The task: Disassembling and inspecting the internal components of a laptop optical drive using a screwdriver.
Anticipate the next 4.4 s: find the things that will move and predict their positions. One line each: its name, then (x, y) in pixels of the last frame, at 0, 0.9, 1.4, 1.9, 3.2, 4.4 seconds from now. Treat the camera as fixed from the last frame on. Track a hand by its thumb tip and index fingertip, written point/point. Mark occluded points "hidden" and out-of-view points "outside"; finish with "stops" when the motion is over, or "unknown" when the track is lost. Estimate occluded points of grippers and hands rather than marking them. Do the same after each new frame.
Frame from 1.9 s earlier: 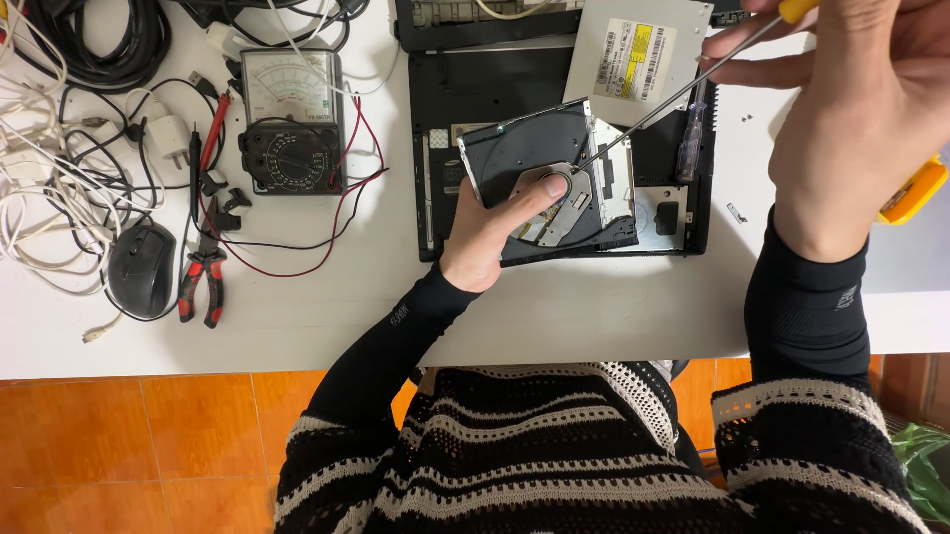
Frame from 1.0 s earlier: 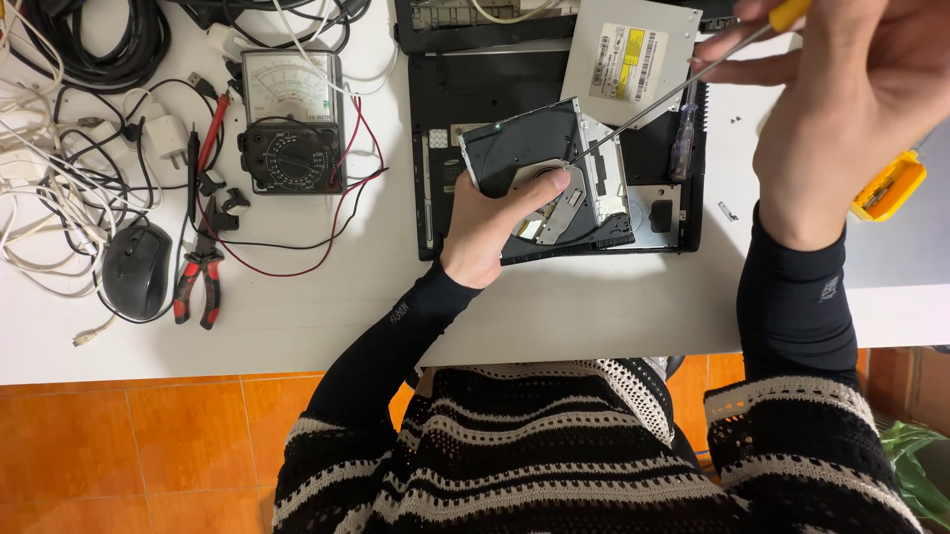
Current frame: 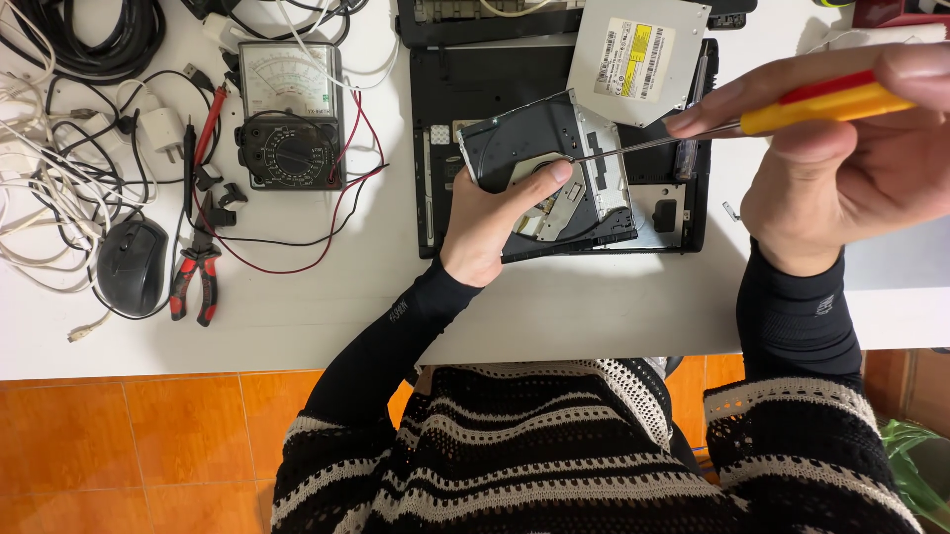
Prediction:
yellow and red screwdriver: (742, 126) (746, 123) (742, 119) (737, 116) (780, 130) hidden
left hand: (560, 178)/(557, 154) (564, 185)/(562, 152) (564, 187)/(561, 154) (562, 186)/(559, 156) (565, 180)/(563, 156) (520, 161)/(526, 138)
right hand: (933, 162)/outside (948, 135)/outside (821, 141)/(864, 30) (857, 129)/(869, 27) (946, 179)/outside outside/(909, 254)

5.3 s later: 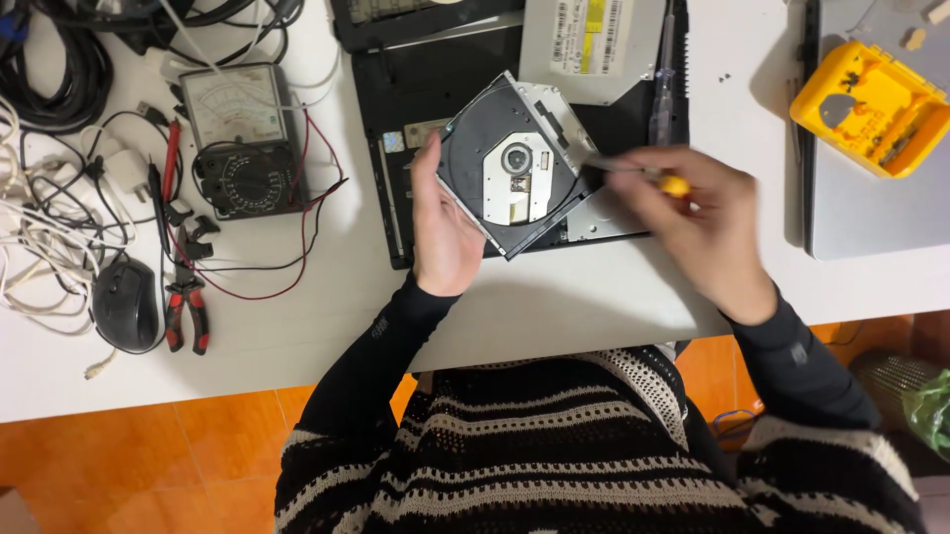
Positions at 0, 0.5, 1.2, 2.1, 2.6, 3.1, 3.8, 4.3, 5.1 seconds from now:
opened black optical drive: (515, 163) (516, 171) (488, 158) (465, 197) stops
yellow and red screwdriver: (653, 177) (525, 173) (618, 71) (659, 108) (576, 186) (572, 192) (570, 192) (576, 195) (616, 187)
left hand: (426, 146)/(475, 124) (428, 149)/(478, 132) (438, 148)/(397, 110) (601, 132)/(613, 127) (450, 131)/(457, 129) (435, 143)/(443, 137) (430, 145)/(438, 137) (432, 140)/(436, 136) (442, 139)/(443, 132)
right hand: (625, 183)/(624, 164) (552, 166)/(549, 150) (599, 105)/(595, 104) (619, 130)/(624, 114) (613, 208)/(616, 195) (612, 210)/(612, 195) (614, 209)/(611, 194) (620, 213)/(609, 200) (658, 213)/(701, 202)

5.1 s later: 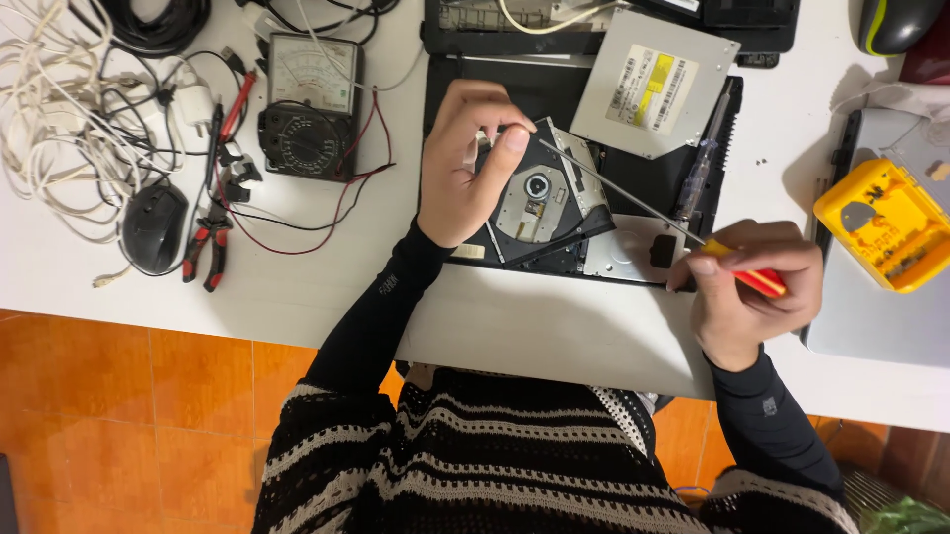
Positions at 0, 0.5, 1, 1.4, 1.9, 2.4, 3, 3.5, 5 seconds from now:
opened black optical drive: (534, 191) (534, 191) (534, 191) (534, 191) (561, 181) stops
yellow and red screwdriver: (665, 220) (662, 195) (669, 200) (700, 198) (791, 177) (713, 155) (773, 161) (689, 212) (668, 214)
left hand: (521, 137)/(522, 130) (522, 131)/(528, 125) (533, 138)/(535, 128) (535, 138)/(530, 105) (577, 248)/(549, 118) (569, 242)/(552, 124) (531, 188)/(494, 85) (450, 121)/(482, 79) (461, 114)/(489, 73)
right hand: (700, 252)/(741, 251) (716, 232)/(744, 231) (725, 235)/(751, 236) (761, 236)/(790, 232) (918, 210)/(885, 197) (771, 165)/(778, 142) (890, 159)/(868, 171) (735, 234)/(747, 236) (699, 249)/(705, 227)

